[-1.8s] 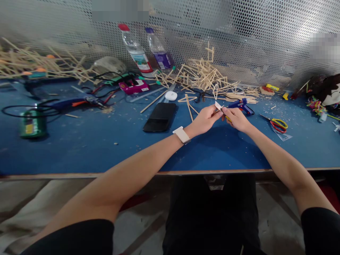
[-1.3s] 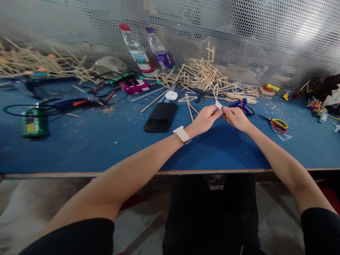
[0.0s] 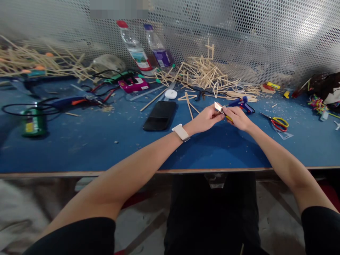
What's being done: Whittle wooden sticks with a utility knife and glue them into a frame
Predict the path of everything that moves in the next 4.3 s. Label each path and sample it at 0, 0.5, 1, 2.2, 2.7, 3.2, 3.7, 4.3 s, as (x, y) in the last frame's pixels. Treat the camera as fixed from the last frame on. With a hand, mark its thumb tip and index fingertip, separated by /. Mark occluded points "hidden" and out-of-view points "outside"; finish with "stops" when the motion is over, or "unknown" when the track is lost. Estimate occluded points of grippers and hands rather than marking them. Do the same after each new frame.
yellow utility knife: (224, 114) (224, 113) (224, 112) (224, 111) (225, 112) (224, 111) (224, 111) (227, 106)
short wooden stick: (220, 111) (221, 109) (222, 108) (220, 107) (221, 107) (221, 107) (220, 107) (218, 102)
left hand: (226, 116)/(221, 116) (228, 111)/(221, 119) (228, 109)/(221, 117) (223, 111)/(221, 113) (226, 112)/(222, 116) (227, 111)/(221, 114) (228, 110)/(222, 113) (220, 104)/(217, 108)
right hand: (221, 105)/(227, 119) (220, 106)/(225, 119) (221, 106)/(224, 118) (222, 104)/(224, 117) (222, 105)/(224, 118) (221, 104)/(224, 117) (222, 103)/(224, 117) (226, 98)/(225, 113)

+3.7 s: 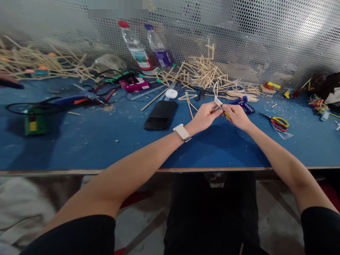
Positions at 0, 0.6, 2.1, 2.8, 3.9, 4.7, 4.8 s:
left hand: (228, 109)/(222, 113) (220, 104)/(217, 107) (223, 102)/(218, 108) (224, 105)/(220, 111) (225, 105)/(221, 109) (226, 110)/(222, 111) (225, 111)/(222, 111)

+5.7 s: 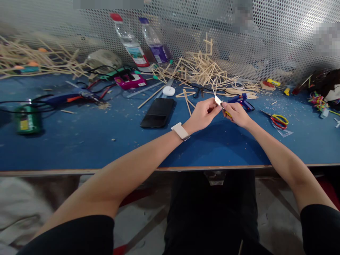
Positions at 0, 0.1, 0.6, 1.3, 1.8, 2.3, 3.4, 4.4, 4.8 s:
yellow utility knife: (224, 109) (224, 109) (224, 109) (224, 109) (224, 110) (224, 109) hidden (272, 109) (272, 109)
short wooden stick: (220, 106) (220, 106) (220, 105) (220, 107) (220, 107) (220, 106) (222, 109) (182, 80) (184, 88)
left hand: (224, 107)/(218, 111) (224, 107)/(219, 110) (226, 106)/(220, 109) (224, 108)/(220, 113) (224, 108)/(219, 113) (222, 107)/(218, 112) (219, 110)/(218, 115) (182, 77)/(183, 80) (184, 86)/(185, 89)
right hand: (222, 101)/(225, 116) (221, 101)/(225, 116) (222, 101)/(227, 116) (221, 102)/(226, 117) (221, 102)/(226, 117) (221, 101)/(226, 117) (255, 102)/(251, 96) (243, 104)/(246, 93) (244, 103)/(247, 93)

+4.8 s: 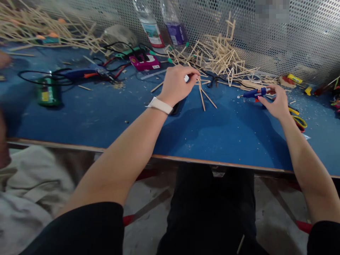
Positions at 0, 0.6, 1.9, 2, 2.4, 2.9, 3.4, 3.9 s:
short wooden stick: (200, 75) (203, 80) (203, 84) hidden hidden hidden hidden hidden
glued wooden stick frame: (202, 91) (202, 91) (204, 94) (209, 95) (221, 106) (222, 110) stops
left hand: (201, 73)/(200, 77) (202, 80)/(201, 84) (211, 82)/(204, 85) (213, 84)/(206, 86) (223, 98)/(218, 98) (226, 104)/(222, 104) stops
right hand: (259, 100)/(264, 88) (259, 99)/(263, 92) (258, 99)/(260, 94) (258, 99)/(261, 94) (257, 100)/(260, 94) (255, 102)/(256, 96) (257, 101)/(257, 93) (257, 100)/(258, 92)

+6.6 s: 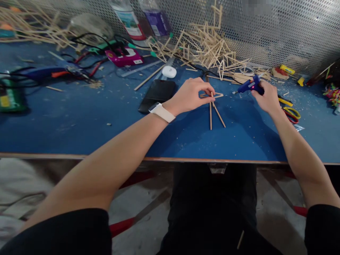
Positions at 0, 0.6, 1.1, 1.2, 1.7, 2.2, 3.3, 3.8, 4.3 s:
small blue hot glue gun: (251, 86) (251, 85) (250, 85) (250, 85) (250, 86) (251, 85) (251, 86) (252, 86) (260, 77)
right hand: (251, 92)/(251, 87) (252, 93)/(251, 88) (252, 92)/(252, 85) (252, 92)/(251, 85) (251, 93)/(250, 86) (253, 93)/(252, 86) (252, 93)/(251, 85) (252, 94)/(251, 85) (257, 89)/(257, 80)

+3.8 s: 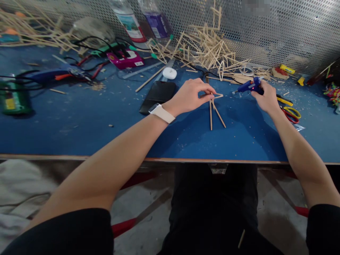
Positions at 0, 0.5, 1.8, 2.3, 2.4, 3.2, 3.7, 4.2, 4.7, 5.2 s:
small blue hot glue gun: (251, 86) (260, 77) (249, 88) (251, 84) (251, 84) (252, 87) (259, 78) (255, 79) (244, 96) (239, 100)
right hand: (252, 94)/(250, 85) (257, 88)/(257, 80) (249, 95)/(250, 90) (250, 94)/(251, 86) (251, 93)/(252, 85) (249, 92)/(252, 84) (251, 82)/(254, 77) (245, 81)/(248, 89) (238, 96)/(240, 106) (234, 100)/(239, 112)

